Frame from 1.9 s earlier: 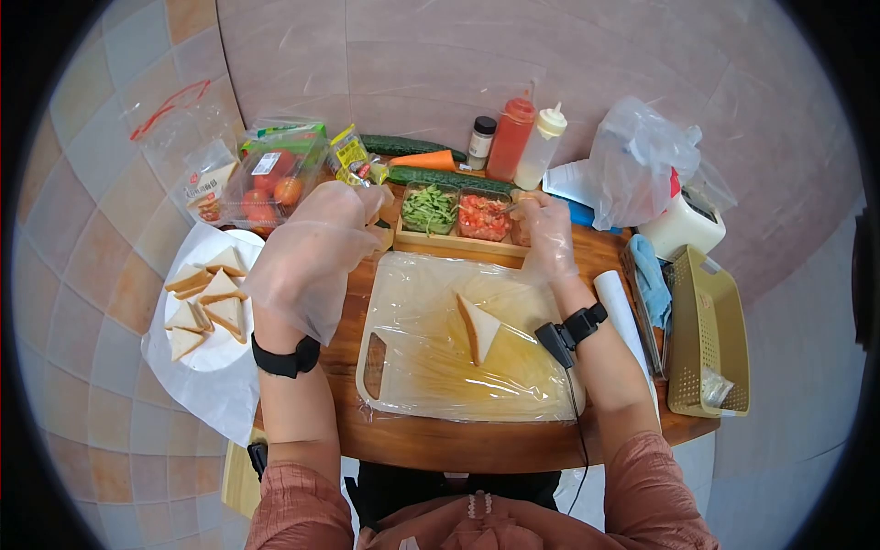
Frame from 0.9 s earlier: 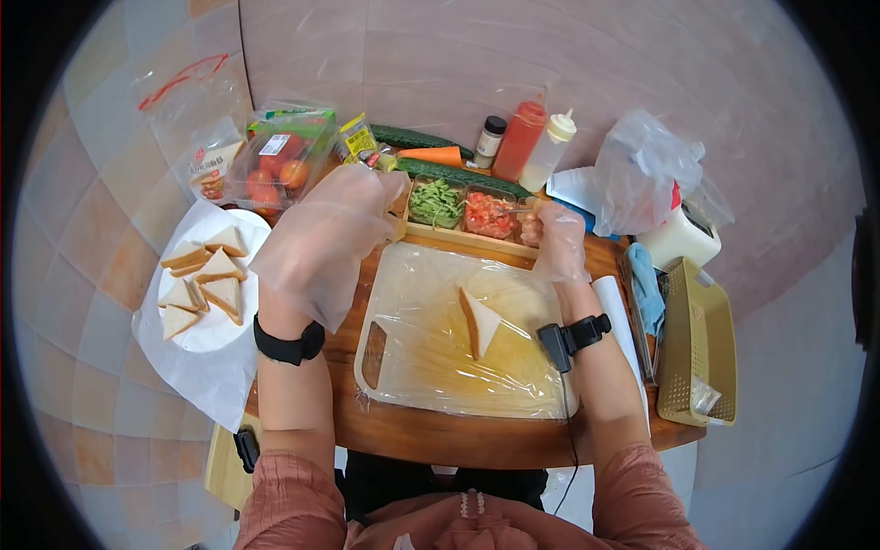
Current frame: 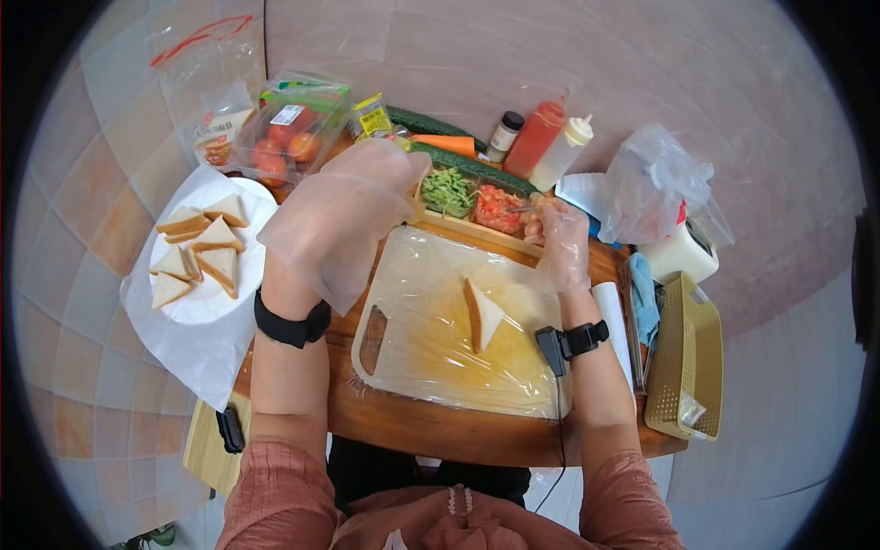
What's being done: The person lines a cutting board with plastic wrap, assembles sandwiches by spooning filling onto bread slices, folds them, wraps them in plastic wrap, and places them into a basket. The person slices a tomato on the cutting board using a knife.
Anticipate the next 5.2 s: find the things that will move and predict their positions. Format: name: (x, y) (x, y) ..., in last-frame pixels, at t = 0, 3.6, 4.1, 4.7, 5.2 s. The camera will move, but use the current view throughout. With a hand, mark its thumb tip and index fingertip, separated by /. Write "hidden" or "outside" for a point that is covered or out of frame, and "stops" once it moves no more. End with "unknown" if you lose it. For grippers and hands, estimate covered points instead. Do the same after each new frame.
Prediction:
small metal spoon: (524, 209) (521, 216) (537, 218) (524, 293) (525, 302)
spoonful of diced tomato: hidden hidden (512, 211) (490, 290) (493, 297)
right hand: (539, 202)/(529, 202) (539, 214)/(532, 208) (558, 217)/(547, 212) (556, 286)/(545, 291) (553, 300)/(540, 301)

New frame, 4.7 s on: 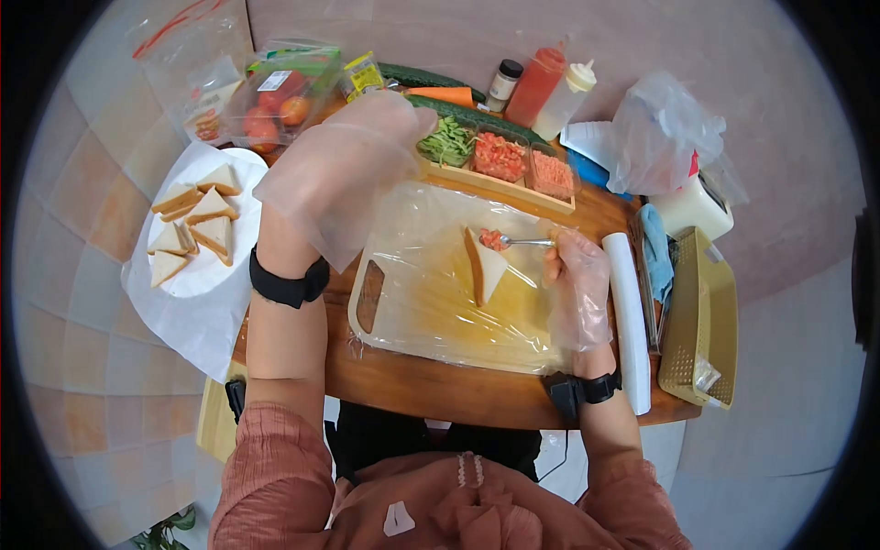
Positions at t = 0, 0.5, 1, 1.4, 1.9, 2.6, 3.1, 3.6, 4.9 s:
left hand: (379, 169)/(397, 146) (383, 165)/(405, 137) (388, 169)/(413, 136) (403, 175)/(432, 140) (412, 172)/(442, 138) (418, 178)/(447, 143) (424, 177)/(451, 142) unknown
right hand: (561, 234)/(550, 239) (559, 249)/(545, 250) (553, 259)/(545, 250) (550, 262)/(546, 252) (551, 263)/(544, 252) (547, 269)/(543, 260) (546, 270)/(544, 263) (561, 266)/(556, 257) (562, 263)/(556, 258)

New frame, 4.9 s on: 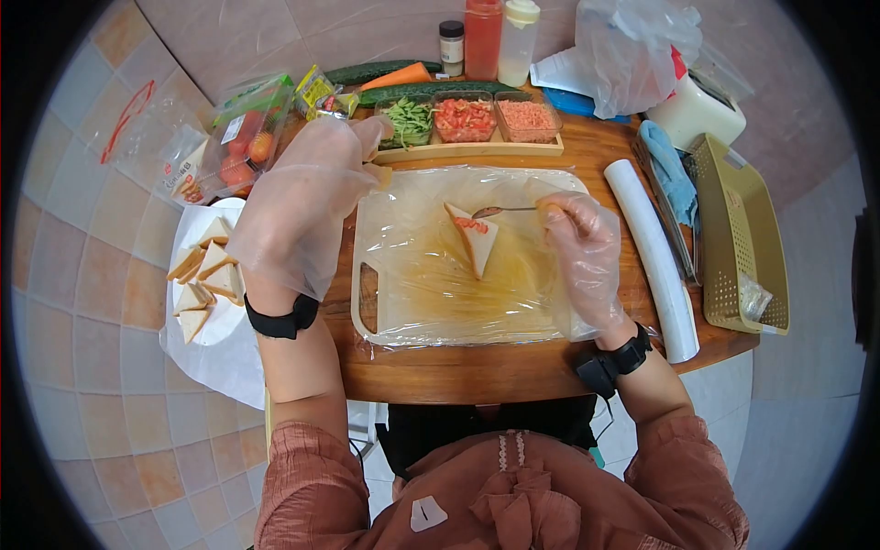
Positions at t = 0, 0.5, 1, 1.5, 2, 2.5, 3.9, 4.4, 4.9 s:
small metal spoon: (513, 209) (514, 213) (510, 217) (517, 217) (512, 219) (509, 221) (495, 217) (504, 215) (497, 213)
right hand: (546, 213)/(539, 209) (546, 216)/(541, 212) (541, 222)/(537, 217) (550, 216)/(547, 212) (547, 219)/(542, 214) (544, 222)/(541, 217) (530, 234)/(522, 224) (537, 227)/(531, 214) (528, 234)/(521, 217)

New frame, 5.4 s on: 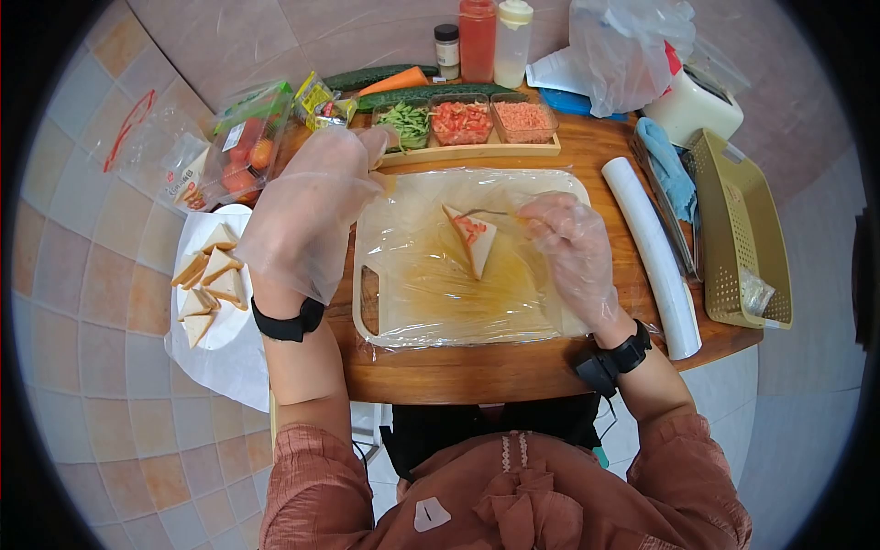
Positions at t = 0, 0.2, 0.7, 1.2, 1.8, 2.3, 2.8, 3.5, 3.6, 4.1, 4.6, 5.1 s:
small metal spoon: (495, 213) (492, 210) (490, 213) (497, 213) (499, 215) (501, 212) (502, 213) (503, 212) (505, 213) (509, 202) (540, 129) (479, 100)
left hand: (365, 182)/(383, 142) (367, 182)/(384, 142) (376, 182)/(392, 140) (367, 184)/(383, 141) (367, 188)/(384, 143) (364, 185)/(387, 144) (369, 183)/(387, 138) (370, 186)/(384, 140) (371, 186)/(385, 139) (371, 183)/(385, 133) (329, 166)/(334, 129) (295, 190)/(297, 164)
right hand: (530, 231)/(520, 214) (529, 233)/(519, 215) (526, 237)/(513, 222) (531, 231)/(520, 217) (532, 232)/(521, 217) (535, 232)/(524, 214) (538, 231)/(525, 215) (538, 229)/(527, 213) (538, 228)/(527, 213) (545, 216)/(537, 206) (582, 125)/(566, 122) (492, 83)/(491, 84)

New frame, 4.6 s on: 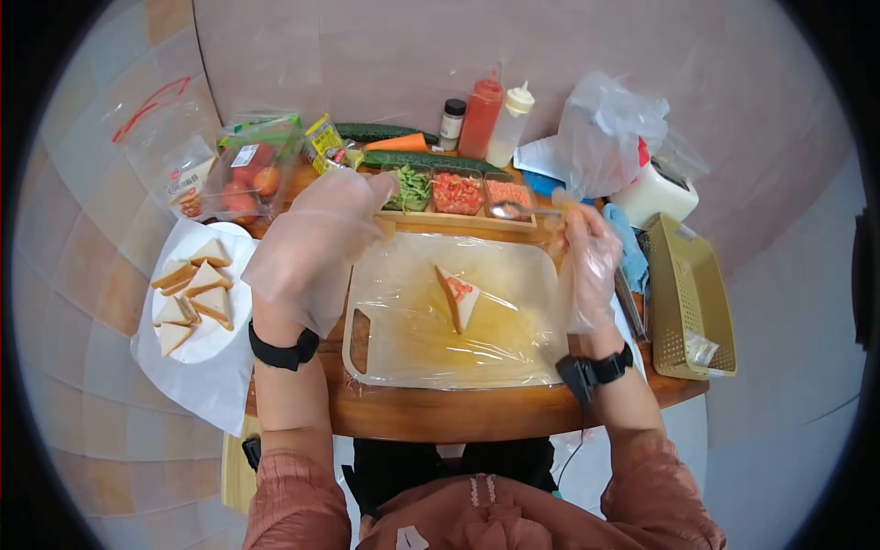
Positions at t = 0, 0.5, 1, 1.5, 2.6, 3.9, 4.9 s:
small metal spoon: (532, 212) (482, 178) (474, 178) (478, 183) (496, 182) (475, 187) (477, 186)
left hand: (364, 212)/(373, 180) (332, 226)/(339, 203) (322, 246)/(328, 232) (355, 215)/(373, 174) (327, 246)/(337, 231) (332, 228)/(345, 195) (348, 222)/(368, 178)
right hand: (566, 212)/(554, 208) (497, 166)/(494, 166) (487, 169)/(484, 167) (498, 176)/(486, 176) (514, 175)/(510, 175) (496, 175)/(488, 180) (489, 175)/(483, 182)

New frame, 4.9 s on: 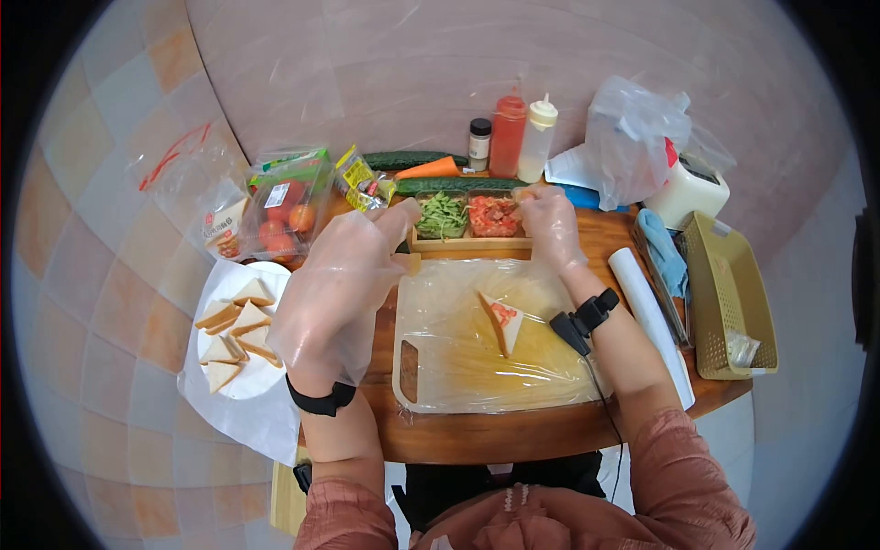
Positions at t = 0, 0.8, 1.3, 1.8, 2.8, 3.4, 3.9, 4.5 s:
small metal spoon: (512, 208) (516, 212) (521, 208) (543, 250) (539, 311) (537, 308) (537, 307) (537, 263)
spoonful of diced tomato: hidden (497, 217) (499, 211) (521, 259) (516, 324) (510, 320) stops
left hand: (388, 263)/(403, 217) (395, 267)/(409, 216) (396, 264)/(407, 217) (393, 265)/(404, 223) (401, 263)/(416, 221) (406, 266)/(419, 221) (407, 268)/(418, 226) (409, 268)/(424, 227)
right hand: (522, 196)/(517, 203) (534, 206)/(531, 219) (542, 208)/(543, 215) (572, 234)/(565, 243) (567, 295)/(558, 296) stops

